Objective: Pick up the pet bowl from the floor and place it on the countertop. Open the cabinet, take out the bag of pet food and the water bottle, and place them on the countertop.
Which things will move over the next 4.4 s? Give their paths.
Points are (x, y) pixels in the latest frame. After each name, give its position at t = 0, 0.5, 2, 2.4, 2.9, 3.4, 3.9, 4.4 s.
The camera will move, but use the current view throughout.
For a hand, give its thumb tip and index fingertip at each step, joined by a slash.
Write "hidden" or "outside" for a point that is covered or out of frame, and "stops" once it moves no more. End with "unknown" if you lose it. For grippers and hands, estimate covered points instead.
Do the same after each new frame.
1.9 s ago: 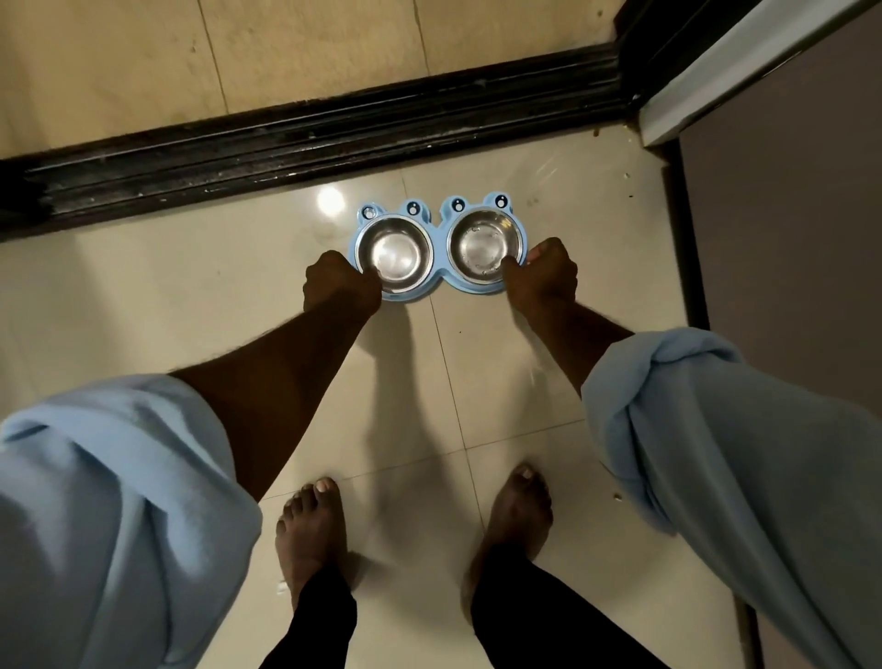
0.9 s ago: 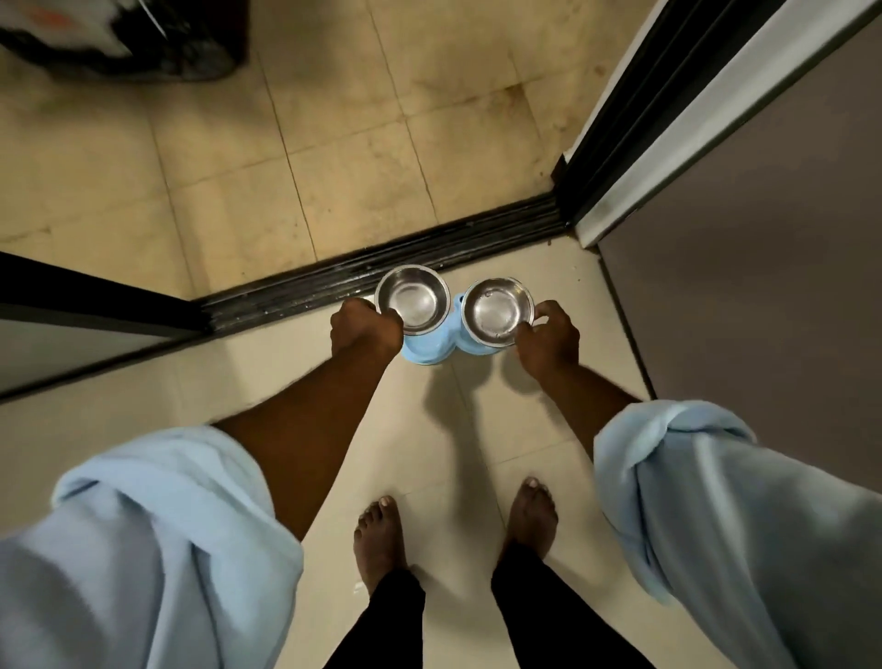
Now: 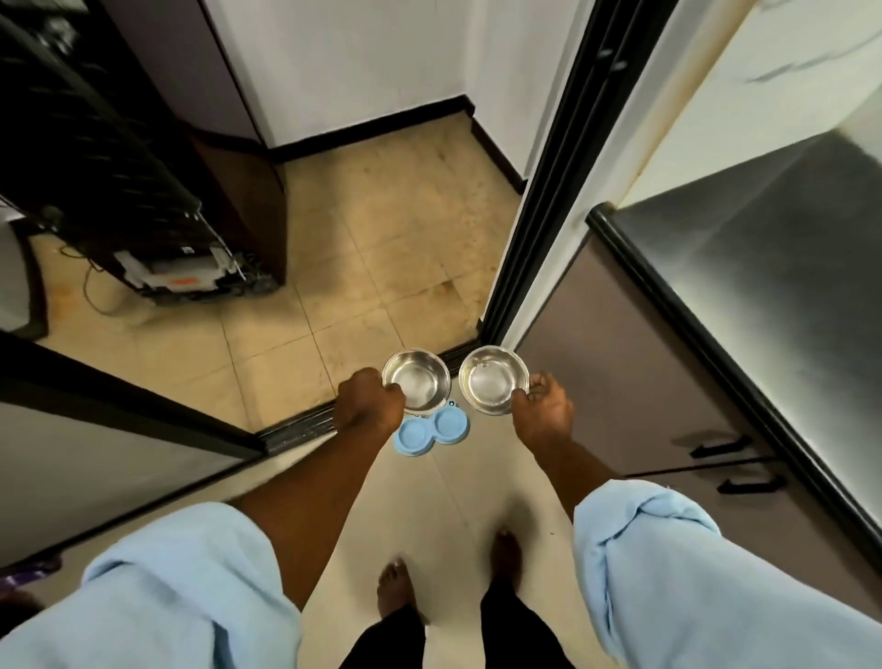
steel pet bowl: (416, 381) (498, 321) (771, 238) (765, 243) (798, 237) stops
steel pet bowl: (493, 379) (588, 361) (860, 299) (856, 297) (865, 299) stops
left hand: (391, 388)/(387, 396) (466, 321)/(460, 334) (743, 230)/(744, 235) (752, 230)/(734, 239) (809, 228)/(769, 208) outside unknown
right hand: (517, 392)/(523, 386) (624, 377)/(623, 385) outside/(880, 325) (873, 316)/(874, 325) outside outside unknown

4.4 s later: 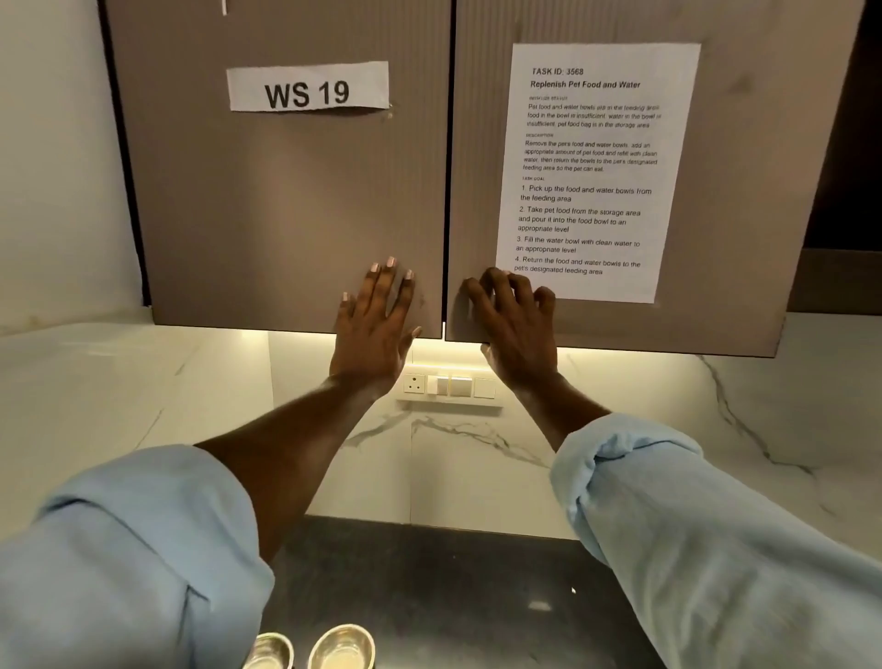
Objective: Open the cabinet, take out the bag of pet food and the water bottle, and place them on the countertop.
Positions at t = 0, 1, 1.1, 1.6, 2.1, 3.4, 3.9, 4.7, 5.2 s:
brown cabinet door with instruction sheet: (627, 172) (740, 69) (765, 60) outside outside outside stops
red and black pet food bag: hidden (524, 230) (524, 230) (524, 230) (524, 230) (524, 230) (528, 229) (538, 228) (562, 224)
left hand: (416, 326)/(403, 274) (450, 419)/(432, 333) (472, 425)/(452, 333) (559, 449)/(518, 348) (765, 481)/(690, 365) (537, 314)/(502, 262) (543, 279)/(482, 242) (542, 292)/(494, 252) (540, 301)/(530, 280)
right hand: (500, 330)/(478, 287) (566, 389)/(637, 322) (589, 401)/(677, 330) outside outside (606, 300)/(610, 313) (556, 285)/(570, 270) (557, 267)/(588, 241) (560, 287)/(562, 243)

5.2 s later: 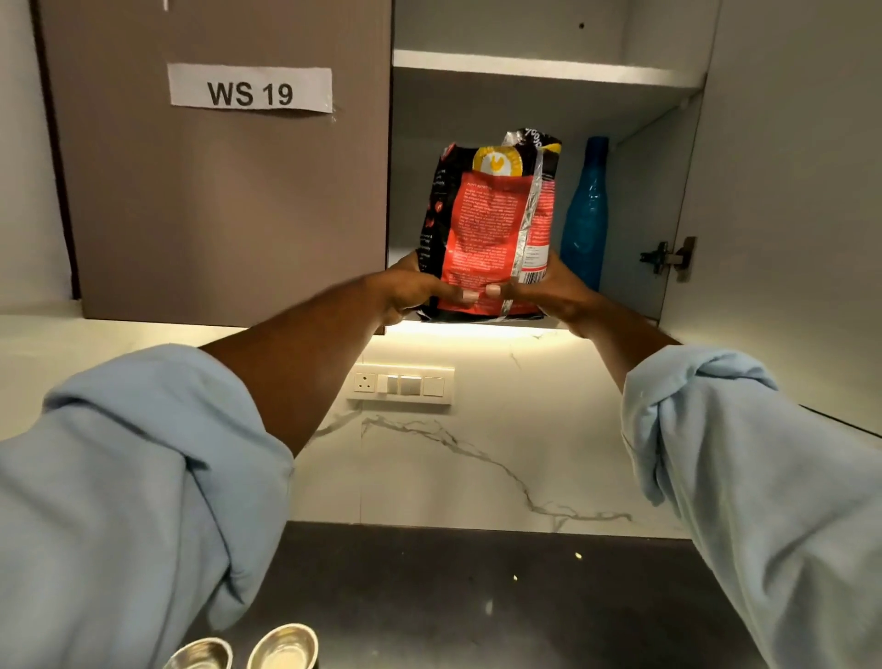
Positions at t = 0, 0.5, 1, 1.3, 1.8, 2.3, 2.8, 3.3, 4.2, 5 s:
red and black pet food bag: (489, 228) (463, 313) (420, 484) (409, 539) (403, 578) (406, 589) stops
left hand: (473, 298)/(466, 279) (429, 387)/(441, 352) (375, 555)/(384, 514) (373, 606)/(373, 564) (360, 644)/(362, 600) (358, 558)/(365, 546) (426, 433)/(420, 438) (475, 348)/(466, 353) (515, 287)/(493, 272) (502, 291)/(483, 303)
right hand: (491, 286)/(494, 246) (474, 375)/(473, 321) (426, 555)/(443, 495) (415, 609)/(431, 549) (416, 645)/(427, 581) (459, 563)/(450, 544) (447, 454)/(446, 448) (510, 336)/(513, 341) (554, 258)/(607, 235) (558, 267)/(600, 249)

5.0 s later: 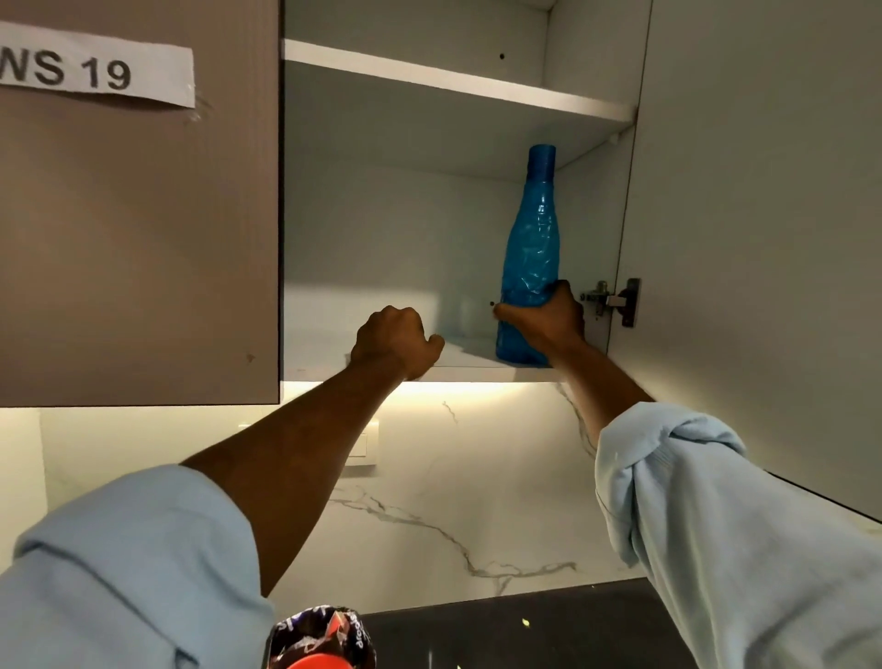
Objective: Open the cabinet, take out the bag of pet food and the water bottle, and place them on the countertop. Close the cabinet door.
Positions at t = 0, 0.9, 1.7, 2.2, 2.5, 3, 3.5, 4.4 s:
brown cabinet door with instruction sheet: (758, 234) (758, 234) (758, 234) (758, 234) (758, 234) (758, 234) (758, 234) (871, 245)
blue water bottle: (531, 259) (473, 403) outside outside outside stops
left hand: (432, 337)/(410, 352) (369, 521)/(354, 499) outside outside outside outside (436, 577)/(402, 550) (434, 617)/(400, 586)
right hand: (494, 308)/(536, 286) (426, 476)/(472, 430) outside outside outside outside (678, 466)/(630, 448) (705, 467)/(701, 448)

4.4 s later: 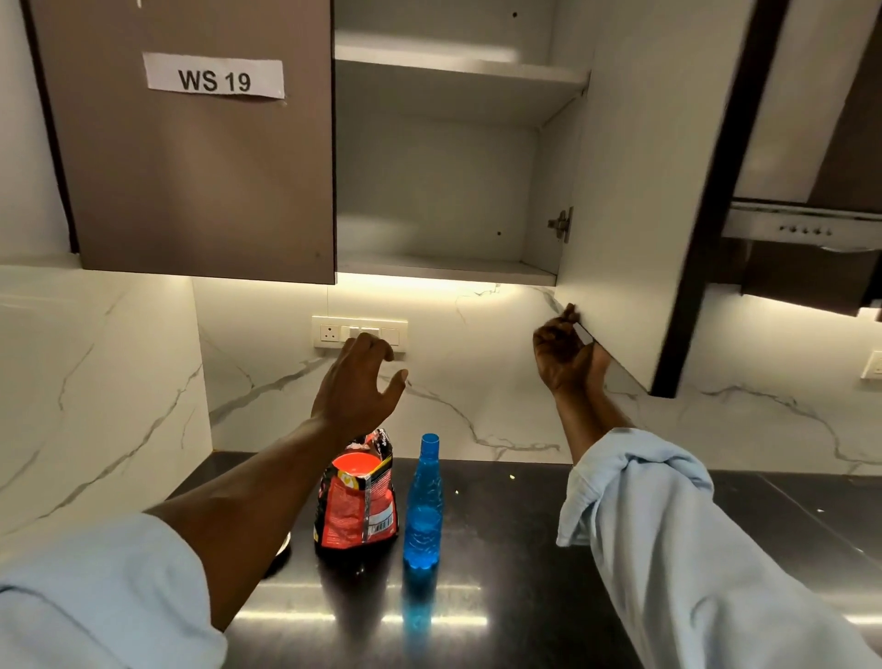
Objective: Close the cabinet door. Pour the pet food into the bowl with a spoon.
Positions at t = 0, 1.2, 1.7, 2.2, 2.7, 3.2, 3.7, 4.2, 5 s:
brown cabinet door with instruction sheet: (659, 179) (462, 177) (455, 192) (404, 283) stops
left hand: (403, 375)/(388, 362) (377, 279)/(358, 309) (377, 276)/(372, 307) (341, 379)/(324, 386) (327, 466)/(313, 463) (332, 461)/(320, 475) (330, 467)/(326, 479) (326, 469)/(322, 484) (315, 463)/(320, 493)
right hand: (574, 322)/(568, 308) (479, 290)/(467, 313) (477, 290)/(462, 314) (366, 383)/(368, 386) (343, 474)/(347, 456) (357, 464)/(355, 451) (350, 459)/(350, 459) (335, 465)/(361, 468) (344, 467)/(364, 468)

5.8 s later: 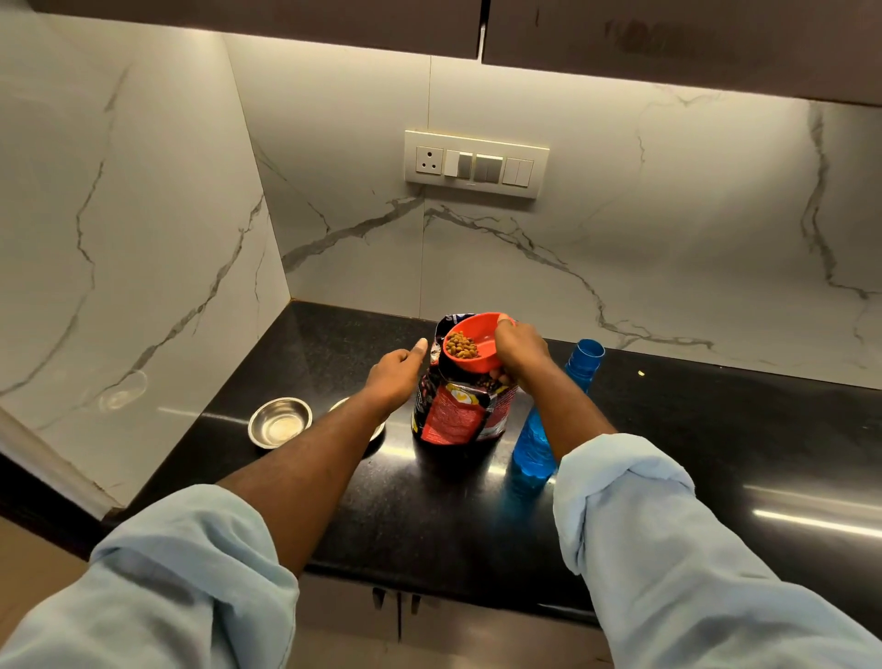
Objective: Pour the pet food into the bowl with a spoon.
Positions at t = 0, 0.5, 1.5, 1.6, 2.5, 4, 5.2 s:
red plastic scoop: (477, 342) (426, 308) (300, 402) (300, 404) (289, 398) (330, 339) (462, 354)
left hand: (423, 339)/(422, 370) (365, 334)/(370, 360) (250, 434)/(253, 444) (254, 435)/(257, 444) (253, 440)/(257, 445) (259, 410)/(258, 422) (436, 414)/(429, 372)
right hand: (505, 319)/(503, 340) (461, 285)/(442, 311) (279, 374)/(300, 369) (276, 376)/(302, 368) (265, 398)/(283, 368) (338, 315)/(343, 320) (453, 353)/(467, 327)

